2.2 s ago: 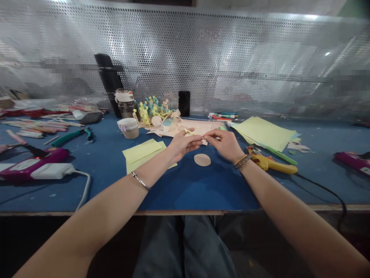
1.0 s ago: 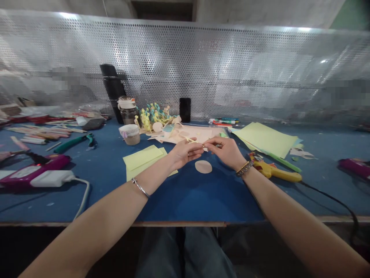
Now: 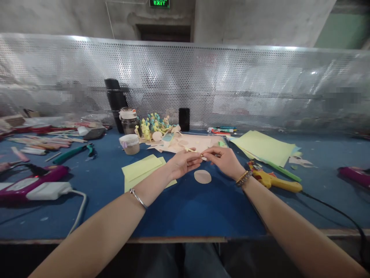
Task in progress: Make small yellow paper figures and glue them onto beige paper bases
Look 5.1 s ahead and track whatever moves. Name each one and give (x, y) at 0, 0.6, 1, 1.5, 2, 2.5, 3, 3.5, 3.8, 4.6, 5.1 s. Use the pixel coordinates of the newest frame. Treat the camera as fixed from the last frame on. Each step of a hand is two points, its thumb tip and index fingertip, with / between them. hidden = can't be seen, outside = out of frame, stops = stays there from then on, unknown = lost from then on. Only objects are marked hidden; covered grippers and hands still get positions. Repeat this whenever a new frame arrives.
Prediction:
yellow hot glue gun: (269, 179) (269, 179) (269, 179) (269, 179) (269, 179) (269, 179) (269, 179) (269, 179) (269, 179) (257, 144) (218, 148)
left hand: (201, 154)/(198, 149) (202, 154)/(197, 148) (203, 154)/(197, 148) (202, 154)/(197, 144) (205, 155)/(203, 150) (203, 151)/(202, 148) (200, 149)/(198, 143) (201, 150)/(199, 145) (197, 148)/(193, 144) (198, 151)/(195, 147) (202, 153)/(199, 149)
right hand: (204, 155)/(202, 156) (205, 153)/(203, 156) (205, 154)/(204, 156) (206, 153)/(205, 152) (208, 150)/(208, 150) (206, 152)/(206, 152) (205, 150)/(205, 151) (204, 152)/(204, 152) (244, 141)/(239, 139) (260, 156)/(257, 144) (203, 154)/(205, 153)

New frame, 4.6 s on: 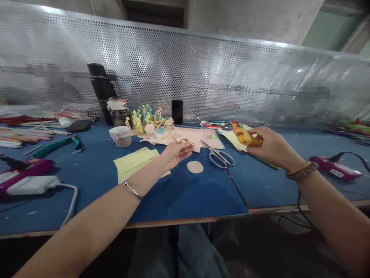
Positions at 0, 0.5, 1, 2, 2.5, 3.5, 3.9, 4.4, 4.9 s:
small yellow paper figure: (182, 141) (186, 142) (190, 143) (178, 135) stops
yellow hot glue gun: (245, 137) (210, 140) (211, 141) (221, 141) stops
left hand: (191, 143)/(188, 139) (195, 145)/(192, 141) (197, 148)/(196, 145) (186, 136)/(185, 136) stops
right hand: (247, 147)/(245, 137) (196, 146)/(198, 145) (198, 148)/(199, 147) (209, 145)/(212, 152) (208, 145)/(212, 152) (208, 146)/(214, 152) stops

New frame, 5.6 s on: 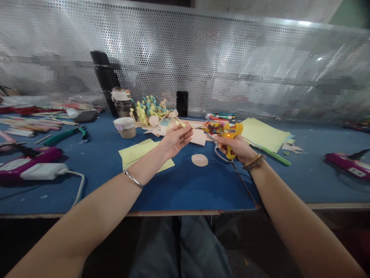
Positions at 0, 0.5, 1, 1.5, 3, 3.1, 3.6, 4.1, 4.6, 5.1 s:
small yellow paper figure: (181, 124) (181, 123) (179, 121) (180, 120) (201, 146) stops
yellow hot glue gun: (228, 132) (229, 132) (231, 133) (228, 135) (236, 127) (236, 127) (235, 128) stops
left hand: (192, 126)/(189, 127) (192, 125)/(189, 127) (191, 125)/(187, 124) (191, 125)/(186, 123) (201, 157)/(203, 150) (200, 154)/(202, 148) (201, 156)/(203, 153) stops
right hand: (214, 137)/(221, 145) (214, 137)/(218, 143) (216, 137)/(218, 144) (215, 143)/(220, 149) (223, 130)/(225, 132) (223, 130)/(225, 133) (223, 131)/(224, 133) (223, 131)/(224, 133) (222, 131)/(224, 134) (222, 131)/(223, 137)

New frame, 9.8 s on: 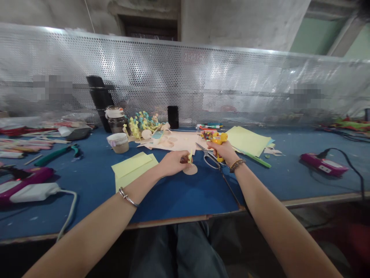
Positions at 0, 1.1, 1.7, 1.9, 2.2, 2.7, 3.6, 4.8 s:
yellow hot glue gun: (217, 141) (245, 164) stops
left hand: (190, 166)/(190, 164) (190, 166)/(190, 165) (191, 167)/(190, 164) (190, 167)/(190, 163) (189, 167)/(191, 162) (176, 162)/(186, 156) (177, 163)/(186, 160) unknown
right hand: (207, 143)/(210, 148) (248, 163)/(239, 154) (194, 146)/(193, 147) (192, 149)/(192, 150) stops

